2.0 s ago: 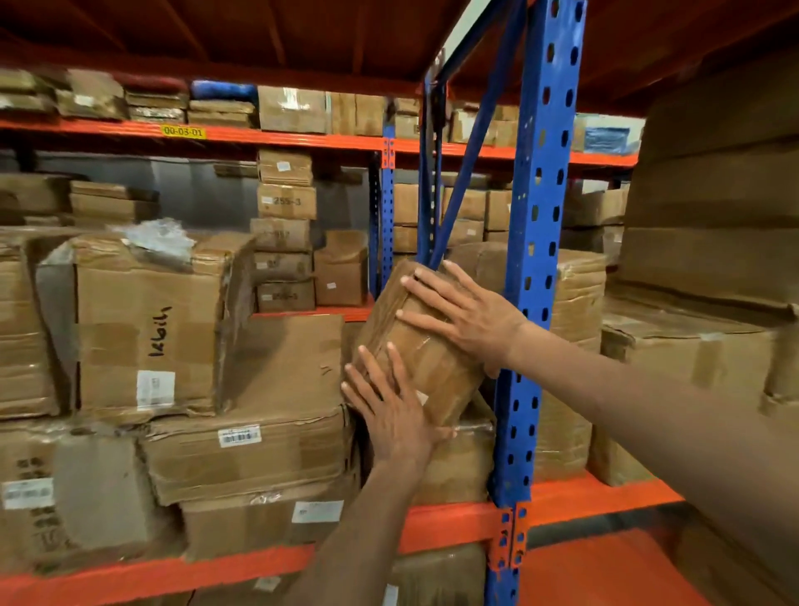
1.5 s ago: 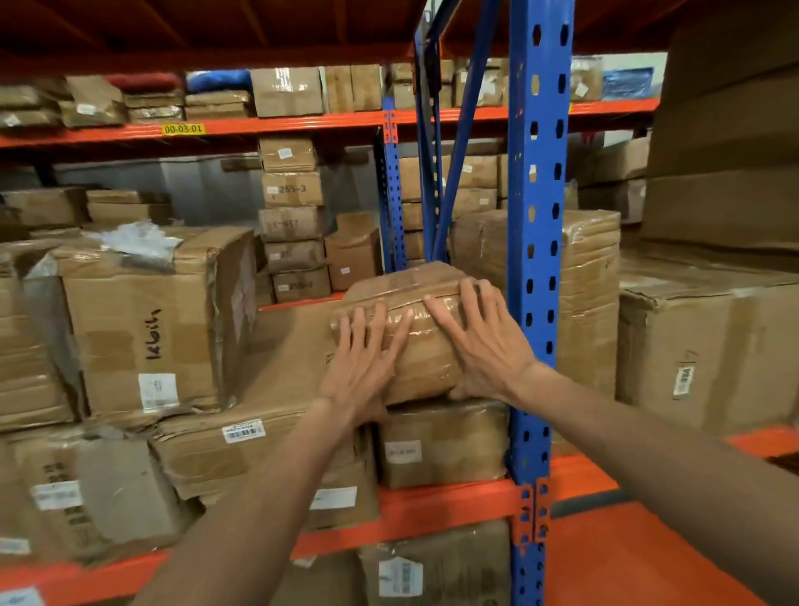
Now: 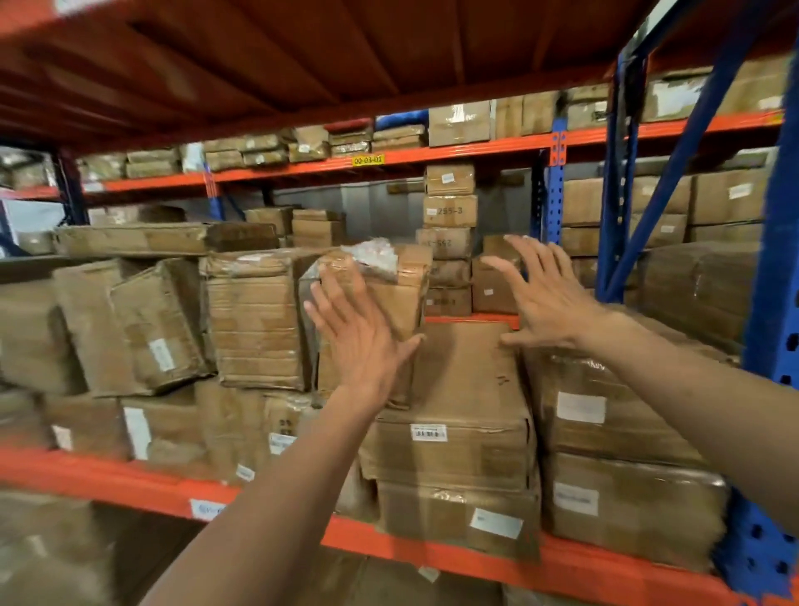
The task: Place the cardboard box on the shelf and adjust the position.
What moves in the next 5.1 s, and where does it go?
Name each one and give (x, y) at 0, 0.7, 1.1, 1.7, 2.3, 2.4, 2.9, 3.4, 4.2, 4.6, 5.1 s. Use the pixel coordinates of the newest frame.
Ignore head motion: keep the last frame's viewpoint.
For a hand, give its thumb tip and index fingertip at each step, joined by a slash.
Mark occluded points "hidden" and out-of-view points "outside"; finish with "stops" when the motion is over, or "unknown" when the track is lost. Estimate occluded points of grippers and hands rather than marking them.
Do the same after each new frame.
cardboard box marked 'lebih': (372, 325) (404, 320) (461, 342) (464, 346) (464, 342) (450, 344) stops
creased cardboard box with faint number: (262, 319) (262, 319) (262, 319) (262, 319) (262, 319) (262, 319) (279, 321) (295, 323) (337, 340) (348, 341) (347, 340)
left hand: (427, 335)/(345, 264) (432, 348)/(368, 283) (468, 396)/(480, 303) (429, 361)/(435, 297) (421, 364)/(411, 295) (404, 347)/(385, 281) (246, 308)/(196, 245) (247, 356)/(246, 326) (266, 335)/(300, 286) (283, 340)/(309, 287) (290, 341)/(309, 287)
right hand: (493, 343)/(486, 255) (399, 300)/(414, 249) (495, 345)/(524, 327) (481, 337)/(513, 301) (455, 340)/(499, 303) (435, 332)/(477, 288) (294, 313)/(313, 250) (240, 310)/(272, 251) (316, 349)/(376, 317) (330, 334)/(365, 290) (334, 330)/(369, 292)

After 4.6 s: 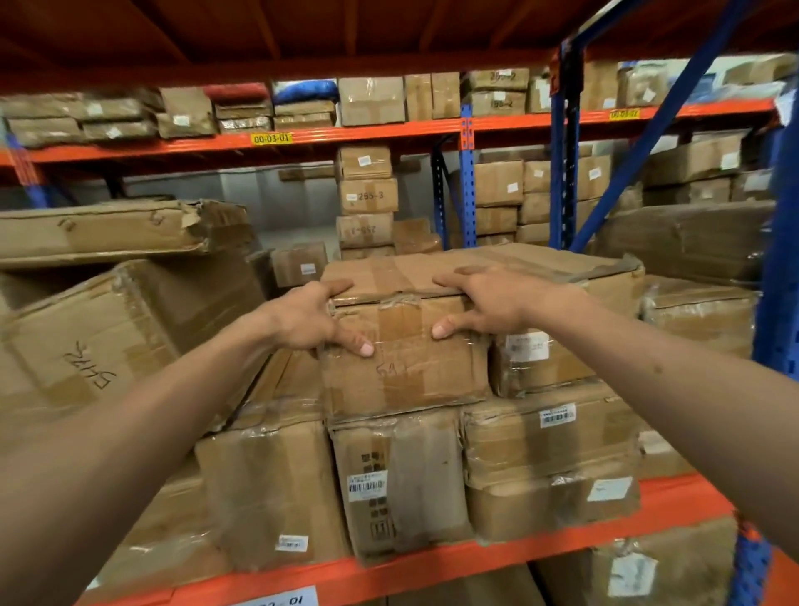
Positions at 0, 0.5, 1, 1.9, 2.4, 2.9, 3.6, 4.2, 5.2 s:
cardboard box marked 'lebih': (568, 319) (568, 319) (557, 317) (567, 317) (602, 339) (577, 337) (601, 345) (739, 205) (704, 261)
creased cardboard box with faint number: (402, 340) (399, 339) (389, 335) (376, 332) stops
left hand: (373, 351)/(350, 281) (371, 351)/(348, 281) (486, 361)/(450, 245) (542, 292)/(547, 268) (614, 255)/(566, 270) (580, 292)/(522, 335) (594, 294)/(551, 327) (774, 129)/(688, 187) (749, 219)/(708, 201)
right hand: (431, 331)/(435, 275) (428, 326)/(436, 277) (536, 322)/(531, 256) (645, 284)/(618, 269) (719, 275)/(689, 262) (680, 274)/(641, 307) (728, 279)/(669, 320) outside (794, 220)/(798, 183)

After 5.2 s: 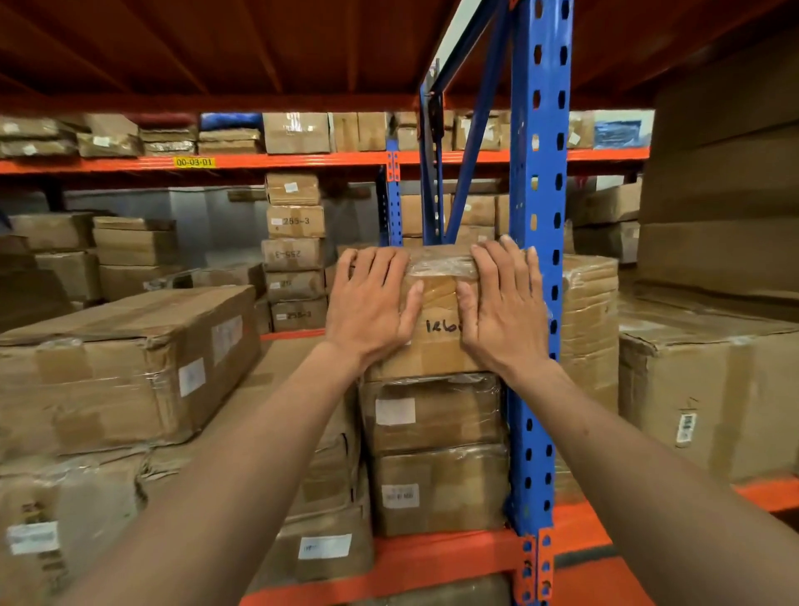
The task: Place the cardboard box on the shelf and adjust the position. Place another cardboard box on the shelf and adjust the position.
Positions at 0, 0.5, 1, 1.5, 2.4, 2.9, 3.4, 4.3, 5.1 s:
cardboard box marked 'lebih': (434, 315) (435, 309) (429, 306) (448, 302) stops
creased cardboard box with faint number: (119, 372) (119, 372) (119, 372) (119, 372) (134, 374) (248, 375) (243, 370) outside outside
left hand: (414, 280)/(398, 259) (416, 279)/(399, 261) (415, 295)/(401, 254) (109, 358)/(50, 286) (90, 386)/(99, 321) (243, 390)/(227, 333) (239, 387)/(225, 319) outside outside
right hand: (465, 282)/(480, 246) (462, 279)/(475, 250) (457, 279)/(473, 248) (194, 337)/(199, 269) (172, 390)/(202, 322) (318, 374)/(317, 313) (322, 369)/(332, 305) outside outside

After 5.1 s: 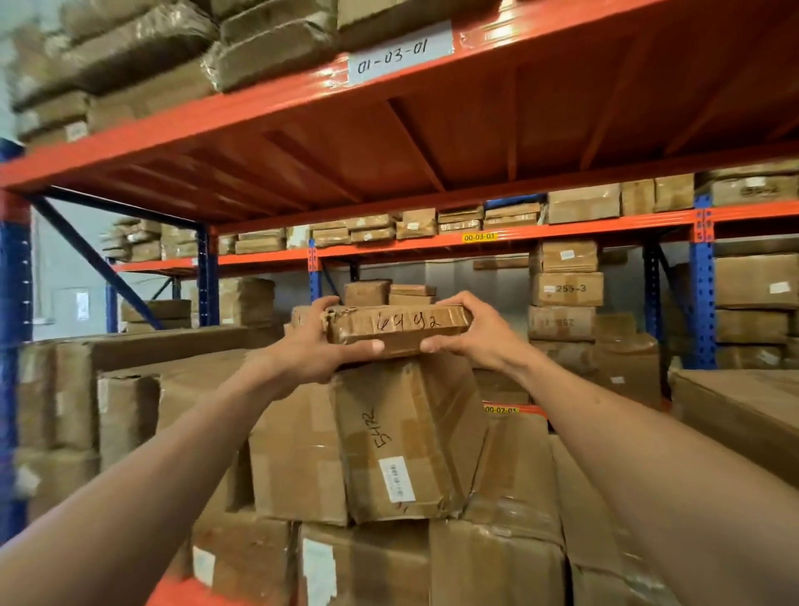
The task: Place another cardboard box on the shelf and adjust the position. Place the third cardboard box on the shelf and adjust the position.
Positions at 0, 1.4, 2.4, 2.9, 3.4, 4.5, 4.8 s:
flat cardboard box marked 6492: (390, 325) outside outside (677, 360) stops
labelled cardboard box marked 5472: (402, 435) (402, 435) (402, 435) (389, 431) (421, 413) (572, 458) (677, 479)
left hand: (381, 342)/(344, 298) outside (721, 411)/(630, 332) (422, 469)/(324, 436) (470, 480)/(369, 404) (557, 491)/(533, 402) (668, 507)/(639, 409)
right hand: (419, 347)/(435, 309) outside outside (397, 406)/(395, 337) (415, 408)/(397, 344) (614, 480)/(607, 397) (749, 479)/(720, 408)

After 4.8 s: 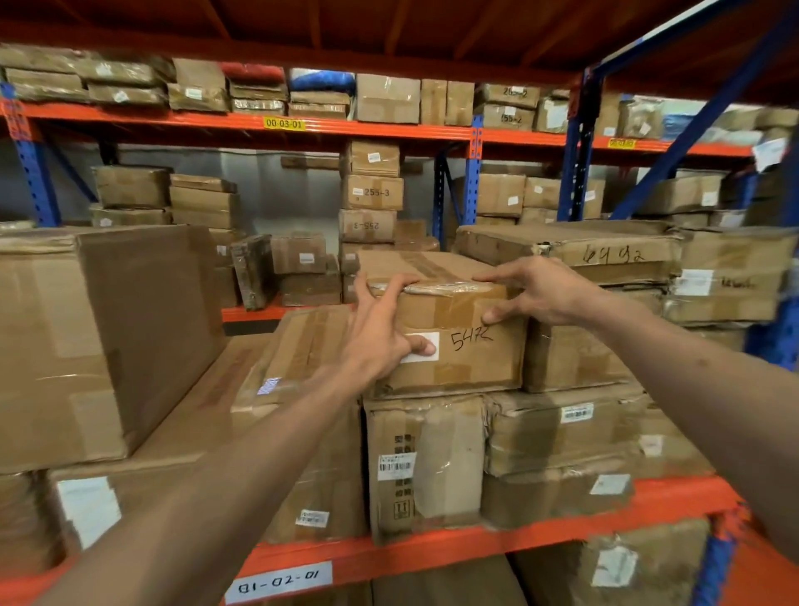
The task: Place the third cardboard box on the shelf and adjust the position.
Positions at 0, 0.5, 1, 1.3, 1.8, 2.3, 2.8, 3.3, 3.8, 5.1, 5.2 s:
labelled cardboard box marked 5472: (443, 327) (438, 332) (318, 310) stops
cardboard box marked 3503: (94, 340) (94, 340) (18, 336) (7, 346) outside (20, 326) (14, 374) (6, 380) (59, 374) outside outside
left hand: (436, 349)/(421, 277) (378, 361)/(365, 262) (165, 324)/(43, 251) (55, 372)/outside (49, 408)/outside (45, 389)/(4, 360) outside (1, 389)/(7, 324) (41, 377)/(38, 310) outside outside
right hand: (485, 318)/(474, 272) (395, 291)/(406, 273) (215, 285)/(198, 235) (49, 297)/(30, 225) (23, 321)/outside (94, 309)/(165, 235) (97, 401)/(210, 333) (81, 353)/(179, 306) (114, 349)/(195, 304) outside outside

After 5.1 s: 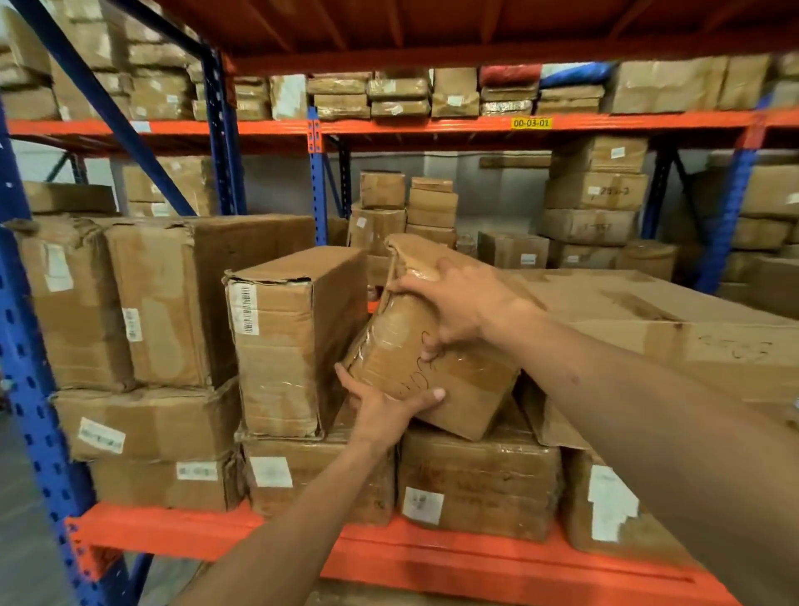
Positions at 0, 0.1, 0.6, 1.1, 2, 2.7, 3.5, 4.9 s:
cardboard box marked 4028: (434, 344) (443, 336) (460, 342) (470, 345) (472, 353) stops
slim cardboard box with corner barcode: (290, 344) (290, 344) (290, 344) (290, 344) (279, 346) (322, 343) (313, 368) (273, 365)
cardboard box with pale patch and small barcode: (175, 300) (175, 300) (175, 300) (175, 300) (175, 300) (175, 300) (175, 300) (205, 301)
left hand: (442, 391)/(339, 358) (440, 372)/(341, 340) (445, 368)/(412, 280) (451, 369)/(431, 277) (329, 379)/(231, 354) (295, 403)/(278, 312) (286, 421)/(298, 351) (195, 345)/(169, 293)
right hand: (421, 357)/(393, 281) (419, 352)/(392, 280) (458, 352)/(500, 296) (472, 356)/(494, 280) (280, 353)/(226, 258) (321, 374)/(339, 308) (344, 396)/(351, 349) (226, 298)/(178, 230)

